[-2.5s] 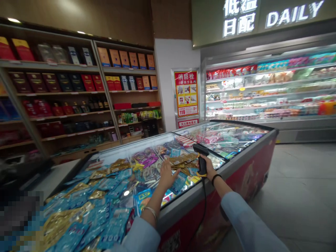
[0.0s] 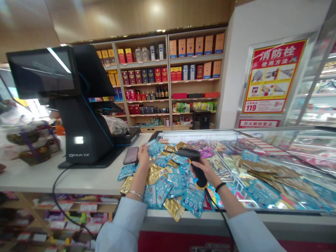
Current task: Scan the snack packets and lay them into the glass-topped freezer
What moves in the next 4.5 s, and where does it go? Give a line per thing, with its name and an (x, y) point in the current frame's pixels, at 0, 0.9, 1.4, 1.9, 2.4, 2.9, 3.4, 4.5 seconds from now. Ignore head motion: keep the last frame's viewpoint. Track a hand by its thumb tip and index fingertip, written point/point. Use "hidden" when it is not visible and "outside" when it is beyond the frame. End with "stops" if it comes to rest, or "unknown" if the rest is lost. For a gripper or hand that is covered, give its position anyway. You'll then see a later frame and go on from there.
black and yellow barcode scanner: (195, 165) (195, 165) (218, 163) outside outside (329, 182) (320, 182) (190, 162)
blue snack packet: (154, 148) (156, 148) (158, 149) (217, 158) (258, 175) (260, 179) (262, 179) (263, 180)
right hand: (192, 162)/(191, 164) (192, 163)/(192, 166) (218, 158)/(214, 162) outside/(335, 182) outside/(326, 180) (327, 176)/(318, 180) (319, 174)/(312, 179) (187, 157)/(187, 159)

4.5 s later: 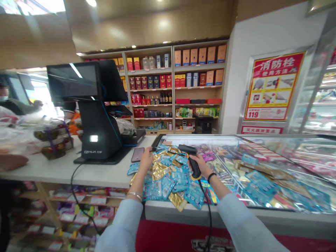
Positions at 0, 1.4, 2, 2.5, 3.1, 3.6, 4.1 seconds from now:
black and yellow barcode scanner: (192, 160) (188, 159) (191, 159) (209, 152) (299, 173) (314, 182) (318, 189)
gold snack packet: (158, 153) (159, 144) (163, 153) (195, 155) (249, 159) (249, 165) (249, 165)
left hand: (151, 154)/(152, 147) (152, 143)/(155, 142) (161, 152)/(157, 150) unknown
right hand: (189, 155)/(189, 158) (184, 156)/(187, 160) (189, 154)/(189, 158) (208, 147)/(206, 150) (298, 166)/(290, 169) (317, 177)/(305, 180) (321, 187)/(307, 184)

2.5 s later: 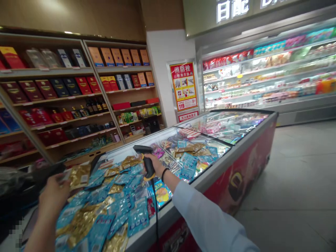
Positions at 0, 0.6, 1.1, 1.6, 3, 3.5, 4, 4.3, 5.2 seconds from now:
black and yellow barcode scanner: (147, 160) (203, 146) (209, 149) (211, 153) (164, 183) (162, 185) (164, 184) (163, 184) (204, 151)
gold snack packet: (138, 169) (179, 149) (182, 153) (182, 153) (182, 153) (182, 153) (182, 153) (182, 153) hidden
gold snack packet: hidden hidden hidden hidden (91, 179) (106, 169) (103, 168) (103, 170) (177, 160)
right hand: (145, 155)/(144, 159) (201, 142)/(199, 146) (209, 145)/(206, 149) (211, 150)/(207, 152) (162, 180)/(159, 181) (159, 179)/(158, 183) (162, 180)/(160, 184) (160, 179)/(158, 183) (203, 147)/(200, 150)

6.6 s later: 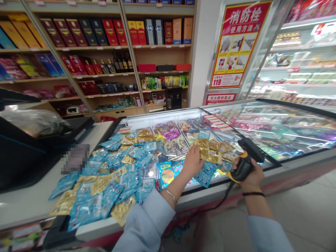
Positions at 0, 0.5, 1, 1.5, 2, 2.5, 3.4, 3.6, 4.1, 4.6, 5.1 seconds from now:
black and yellow barcode scanner: (247, 160) (239, 153) (147, 151) (146, 152) (146, 152) (148, 149) (153, 144) (161, 140) (216, 140) (253, 150) (251, 150)
gold snack packet: (210, 151) (202, 152) (202, 152) (202, 152) (202, 152) (202, 152) (202, 152) (202, 152) (202, 152) hidden hidden
blue snack packet: (112, 143) (112, 143) (112, 143) (111, 143) (114, 144) (112, 134) (111, 132) (108, 131) (177, 148) (214, 145) (216, 146)
left hand: (202, 160)/(200, 148) (152, 136)/(153, 129) (97, 147)/(99, 144) (110, 148)/(102, 151) (111, 149)/(110, 147) (107, 141)/(107, 138) (106, 140)/(106, 137) (104, 139)/(104, 135) (170, 151)/(172, 148) (211, 149)/(209, 140) (215, 152)/(210, 145)
right hand: (251, 159)/(240, 155) (244, 154)/(233, 150) (144, 146)/(144, 150) (143, 148)/(142, 152) (143, 149)/(142, 153) (146, 145)/(145, 149) (152, 141)/(151, 144) (161, 137)/(159, 142) (218, 138)/(211, 138) (256, 148)/(247, 147) (254, 147)/(246, 147)

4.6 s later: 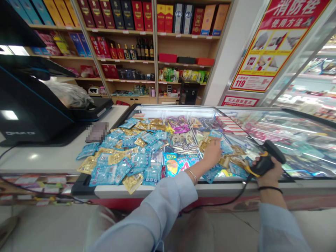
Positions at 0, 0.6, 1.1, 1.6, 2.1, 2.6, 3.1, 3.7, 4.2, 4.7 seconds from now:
black and yellow barcode scanner: (268, 158) (265, 158) (264, 157) (275, 155) (191, 122) (152, 137) (151, 139) (151, 138) (149, 139) (149, 139)
blue snack packet: hidden hidden hidden hidden hidden hidden (116, 135) (110, 118) (120, 121) (121, 124)
left hand: (221, 149)/(221, 140) (224, 152)/(221, 145) (220, 146)/(219, 137) (215, 128)/(213, 121) (121, 104)/(120, 102) (112, 124)/(113, 122) (117, 139)/(111, 133) (112, 122)/(110, 120) (118, 123)/(119, 120) (123, 125)/(124, 121)
right hand: (271, 157)/(261, 155) (269, 155)/(260, 154) (271, 155)/(259, 154) (284, 154)/(268, 150) (195, 117)/(187, 119) (152, 133)/(150, 138) (150, 134)/(149, 139) (150, 133)/(148, 137) (149, 135)/(147, 140) (148, 135)/(146, 141)

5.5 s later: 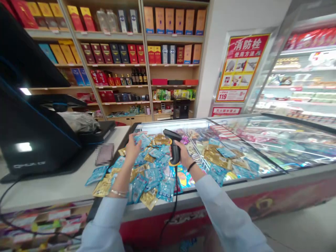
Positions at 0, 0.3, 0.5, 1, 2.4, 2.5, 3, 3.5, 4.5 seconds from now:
black and yellow barcode scanner: (174, 145) (207, 144) (229, 152) (254, 154) (249, 156) (250, 157) (236, 140) (169, 149) (164, 156)
blue snack packet: (142, 141) (172, 145) (196, 160) (213, 152) stops
left hand: (140, 141)/(137, 134) (170, 146)/(167, 138) (197, 157)/(189, 149) (218, 157)/(211, 147) (216, 159)/(208, 149) (216, 159)/(209, 149) (182, 132)/(173, 124) (138, 141)/(137, 142) (135, 150)/(134, 138)
right hand: (175, 141)/(171, 145) (208, 141)/(203, 144) (231, 148)/(223, 149) (256, 151)/(249, 153) (252, 152)/(245, 154) (252, 152)/(245, 154) (239, 135)/(230, 137) (169, 145)/(166, 150) (163, 151)/(160, 155)

